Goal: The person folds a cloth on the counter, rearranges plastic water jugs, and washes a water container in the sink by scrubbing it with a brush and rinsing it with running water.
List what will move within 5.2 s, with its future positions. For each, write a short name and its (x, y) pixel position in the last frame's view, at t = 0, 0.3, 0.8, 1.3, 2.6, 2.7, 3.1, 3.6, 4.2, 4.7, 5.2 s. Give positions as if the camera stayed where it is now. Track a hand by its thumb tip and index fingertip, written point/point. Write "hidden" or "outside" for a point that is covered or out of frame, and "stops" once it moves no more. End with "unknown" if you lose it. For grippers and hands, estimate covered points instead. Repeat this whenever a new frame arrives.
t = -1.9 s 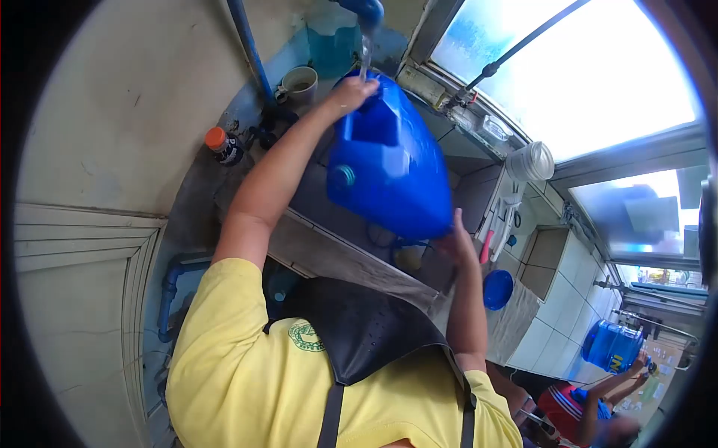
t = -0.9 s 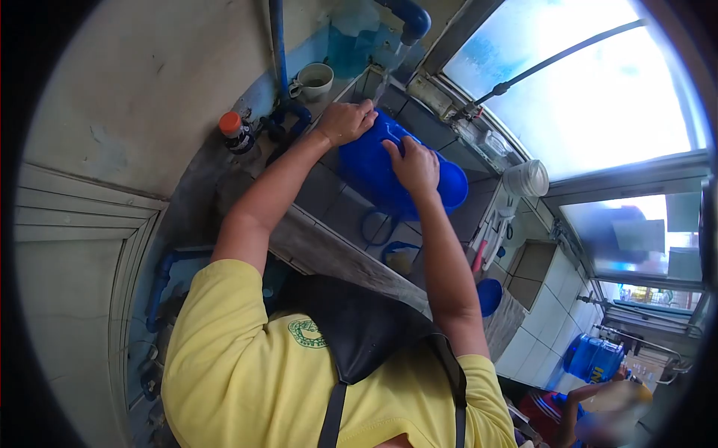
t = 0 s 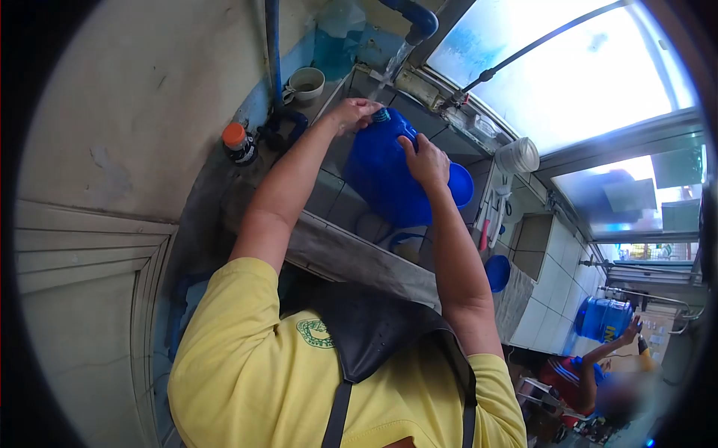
blue plastic water container: (398, 170) (398, 173) (392, 186) (382, 182) (365, 167) (364, 167) (360, 162) (360, 163) (362, 162) (356, 151) (365, 156)
white scrub brush: (499, 211) (499, 211) (499, 211) (499, 211) (439, 166) (422, 161) (392, 146) (404, 127) (367, 85) (423, 124) (501, 203)
left hand: (379, 109)/(380, 109) (386, 118)/(384, 110) (359, 184)/(370, 144) (390, 230)/(373, 185) (386, 131)/(362, 88) (384, 144)/(342, 104) (378, 157)/(325, 128) (378, 156)/(327, 127) (379, 156)/(331, 128) (364, 137)/(342, 110) (391, 113)/(376, 109)
right hand: (403, 138)/(418, 152) (400, 139)/(416, 150) (383, 140)/(397, 161) (386, 59)/(382, 83) (453, 188)/(454, 177) (438, 181)/(436, 172) (418, 155)/(417, 155) (419, 152)/(419, 152) (385, 100)/(387, 101) (441, 150)/(439, 143) (493, 215)/(496, 212)

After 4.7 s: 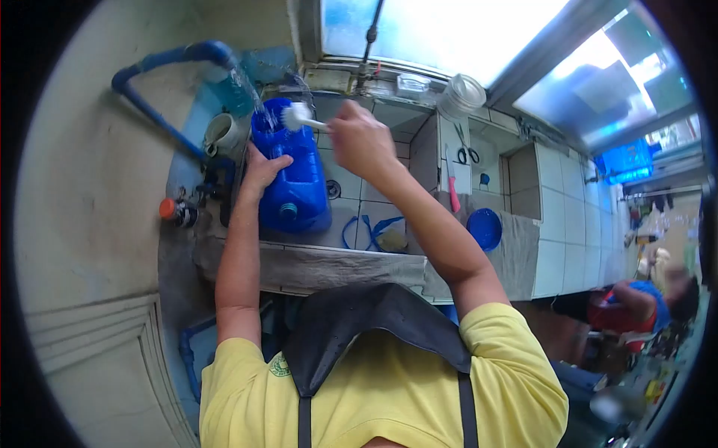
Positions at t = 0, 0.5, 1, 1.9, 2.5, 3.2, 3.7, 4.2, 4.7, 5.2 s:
blue plastic water container: (288, 168) (295, 170) (292, 168) (357, 150) (354, 160) (368, 101) (310, 172) (311, 176) (322, 163) (322, 163)
white scrub brush: (307, 120) (459, 154) (463, 166) stops
left hand: (287, 153)/(262, 137) (300, 119)/(287, 122) (283, 134)/(272, 143) (279, 177)/(275, 146) (259, 129)/(272, 130) (281, 144)/(293, 127) (285, 114)/(279, 119) (314, 134)/(302, 135) (326, 188)/(324, 169) (291, 277)/(262, 266)
right hand: (342, 134)/(338, 128) (457, 169)/(460, 165) (401, 189)/(407, 179) (470, 150)/(448, 140) (452, 118)/(434, 138) (535, 67)/(470, 32) (380, 221)/(386, 217) (357, 255)/(349, 235) (383, 260)/(373, 241) (410, 276)/(398, 262)

